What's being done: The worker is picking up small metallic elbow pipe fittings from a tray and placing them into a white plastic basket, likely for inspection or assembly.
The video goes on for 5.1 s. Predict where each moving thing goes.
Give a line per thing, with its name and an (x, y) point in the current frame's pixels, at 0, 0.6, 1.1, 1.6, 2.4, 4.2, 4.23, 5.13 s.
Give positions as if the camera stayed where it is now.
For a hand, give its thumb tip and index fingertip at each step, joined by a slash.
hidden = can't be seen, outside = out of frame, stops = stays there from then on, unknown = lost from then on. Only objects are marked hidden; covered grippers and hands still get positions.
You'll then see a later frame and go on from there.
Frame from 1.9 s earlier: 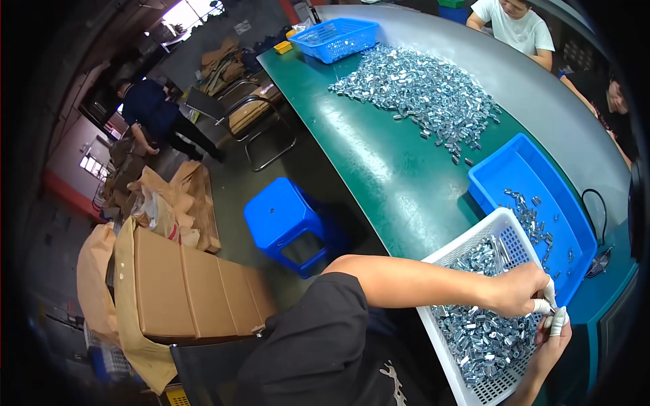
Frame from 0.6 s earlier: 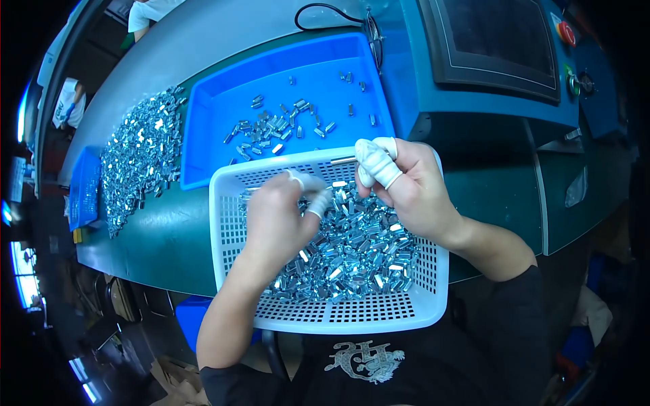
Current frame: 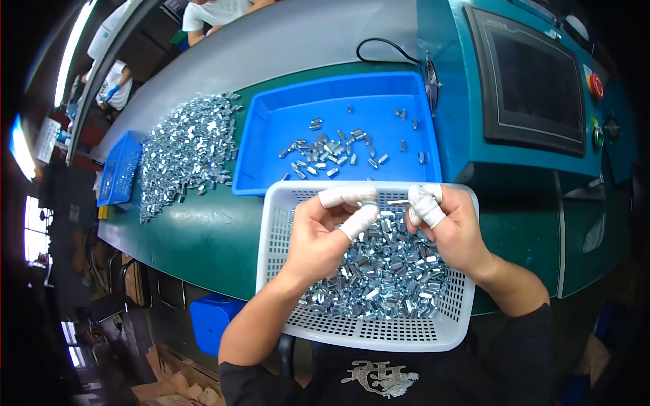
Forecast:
thin steel gauge pin: (401, 202) (396, 216) (396, 214) (403, 203) (398, 204) (401, 192) (400, 194) (397, 199)
small silver metal fitting: (368, 204) (380, 220) (381, 217) hidden hidden hidden hidden hidden
left hand: (375, 218)/(372, 199) (389, 231)/(383, 217) (381, 221)/(379, 214) (355, 221)/(355, 210) (379, 232)/(373, 219) (229, 362)/(228, 373) outside (341, 244)/(338, 235)
right hand: (416, 192)/(413, 220) (409, 207)/(410, 235) (413, 201)/(411, 228) (416, 195)/(414, 221) (411, 198)/(405, 219) (423, 184)/(423, 216) (418, 186)/(418, 218) (413, 187)/(413, 219)

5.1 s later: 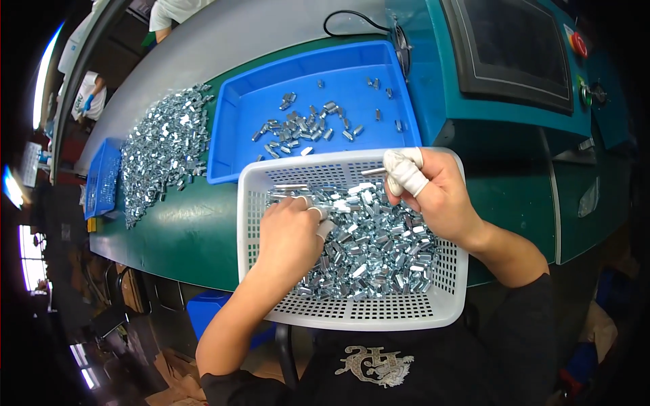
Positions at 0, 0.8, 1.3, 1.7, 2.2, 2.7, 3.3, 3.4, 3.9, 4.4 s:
thin steel gauge pin: (377, 172) (384, 175) (378, 190) (379, 180) (380, 175) (378, 181) (378, 180) (375, 179) (375, 187) (377, 184)
small silver metal fitting: hidden (367, 174) (364, 194) (366, 184) (306, 132) hidden hidden hidden hidden hidden
small silver metal fitting: hidden hidden hidden hidden hidden hidden hidden (377, 211) (359, 190) (358, 188)
left hand: (325, 226)/(321, 216) (360, 183)/(361, 160) (362, 202)/(364, 188) (359, 196)/(361, 178) (308, 140)/(305, 129) (389, 252)/(373, 238) (383, 252)/(388, 240) (379, 227)/(374, 210) (361, 202)/(359, 183) (360, 201)/(360, 178)
right hand: (392, 157)/(396, 192) (401, 163)/(399, 193) (391, 176)/(393, 208) (388, 169)/(392, 202) (394, 170)/(398, 196) (392, 173)/(392, 197) (392, 175)/(395, 201) (391, 171)/(384, 191) (387, 182)/(389, 206) (390, 176)/(390, 203)

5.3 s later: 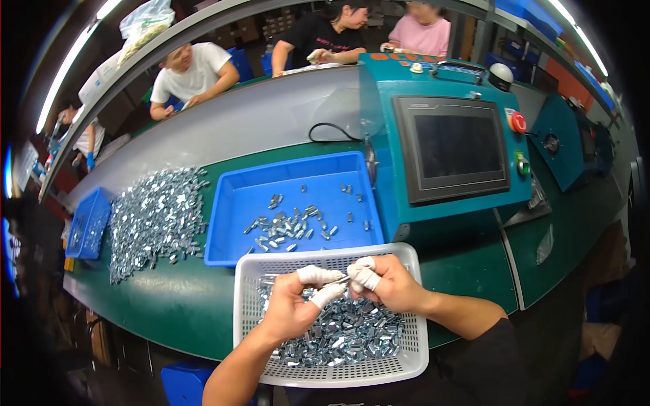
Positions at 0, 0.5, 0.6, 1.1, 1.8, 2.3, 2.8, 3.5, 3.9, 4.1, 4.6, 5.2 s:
thin steel gauge pin: (345, 278) (354, 260) (356, 260) (350, 270) (350, 265) (350, 277) (352, 264) (347, 257) (343, 265) (342, 279) (352, 256) (348, 270)
small silver metal fitting: hidden hidden hidden hidden (330, 268) (338, 282) (339, 266) hidden hidden hidden hidden hidden
small silver metal fitting: hidden hidden hidden hidden hidden hidden hidden hidden (327, 269) (334, 282) hidden hidden
left hand: (338, 290)/(337, 279) (315, 249)/(307, 233) (318, 254)/(304, 232) (350, 332)/(349, 321) (330, 281)/(328, 262) (337, 289)/(341, 279) (332, 279)/(332, 270) (328, 310)/(326, 299) (332, 280)/(327, 265) (333, 287)/(335, 278) (320, 262)/(318, 252) (355, 313)/(345, 305)
right hand: (352, 273)/(356, 290) (366, 254)/(368, 274) (368, 255)/(367, 274) (361, 262)/(360, 282) (361, 256)/(361, 278) (354, 267)/(362, 289) (363, 265)/(357, 276) (359, 253)/(354, 268) (354, 260)/(352, 274) (351, 274)/(348, 286) (363, 250)/(363, 276) (358, 260)/(365, 281)

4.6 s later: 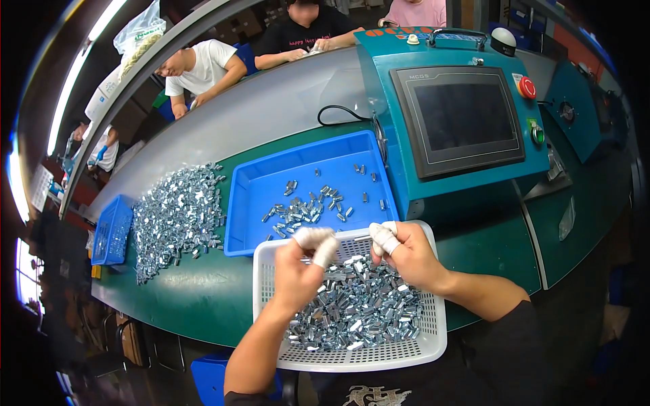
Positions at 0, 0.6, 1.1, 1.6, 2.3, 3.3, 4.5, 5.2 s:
thin steel gauge pin: (365, 238) (362, 251) (360, 247) (358, 255) (359, 257) (365, 245) (364, 251) (363, 255)
left hand: (334, 246)/(332, 236) (374, 296)/(364, 287) (351, 270)/(340, 262) (343, 257)/(346, 238) (355, 270)/(348, 261) (344, 297)/(336, 290) (346, 264)/(346, 249) (349, 264)/(348, 253)
right hand: (375, 230)/(377, 257) (371, 241)/(379, 262) (370, 236)/(374, 261) (368, 245)/(371, 268) (366, 259)/(367, 266) (377, 239)/(375, 252) (375, 243)/(378, 263) (371, 251)/(376, 266)

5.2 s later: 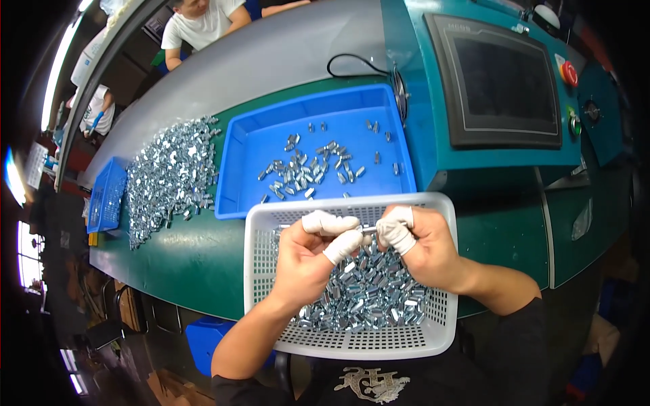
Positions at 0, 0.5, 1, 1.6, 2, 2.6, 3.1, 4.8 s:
thin steel gauge pin: (372, 229) (379, 209) (374, 221) (374, 220) (375, 218) (378, 222) (381, 226) (370, 218)
left hand: (353, 239)/(353, 226) (332, 199)/(328, 190) (380, 287)/(372, 270) (351, 293)/(362, 283) (352, 266)/(359, 251) (356, 238)/(367, 211) (368, 240)/(370, 224) (359, 252)/(353, 246)
right hand: (382, 226)/(386, 245) (390, 207)/(391, 231) (389, 213)/(383, 230) (387, 214)/(383, 232) (389, 211)/(388, 233) (388, 209)/(393, 237) (390, 217)/(394, 240) (383, 209)/(380, 231)

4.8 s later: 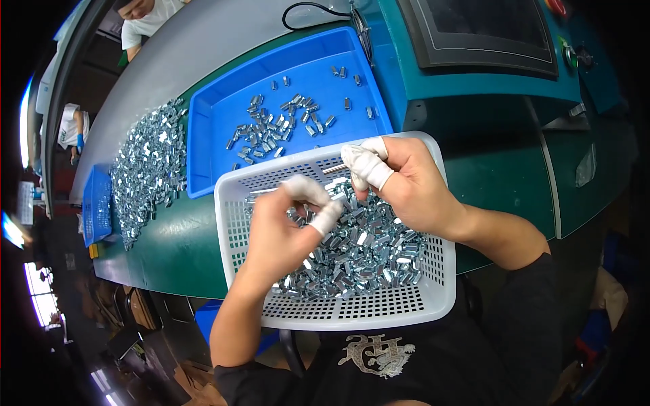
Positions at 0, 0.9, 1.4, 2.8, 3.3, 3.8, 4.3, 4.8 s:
thin steel gauge pin: (336, 168) (337, 180) (338, 152) (334, 170) (337, 182) (331, 178) (336, 157) (340, 160)
small silver metal fitting: (338, 201) (319, 185) hidden hidden hidden hidden hidden hidden
small silver metal fitting: hidden hidden hidden (311, 174) (327, 184) (319, 179) hidden hidden
left hand: (335, 209)/(328, 204) (322, 199)/(318, 181) (293, 150)/(284, 132) (309, 187)/(301, 162) (319, 193)/(322, 175) (320, 191)/(315, 172) (278, 144)/(269, 129) (331, 203)/(332, 190)
right hand: (351, 156)/(352, 183) (350, 169)/(342, 186) (354, 141)/(357, 175) (349, 159)/(345, 184) (348, 181)/(350, 193) (346, 174)/(348, 190) (360, 142)/(361, 175) (357, 144)/(363, 182)

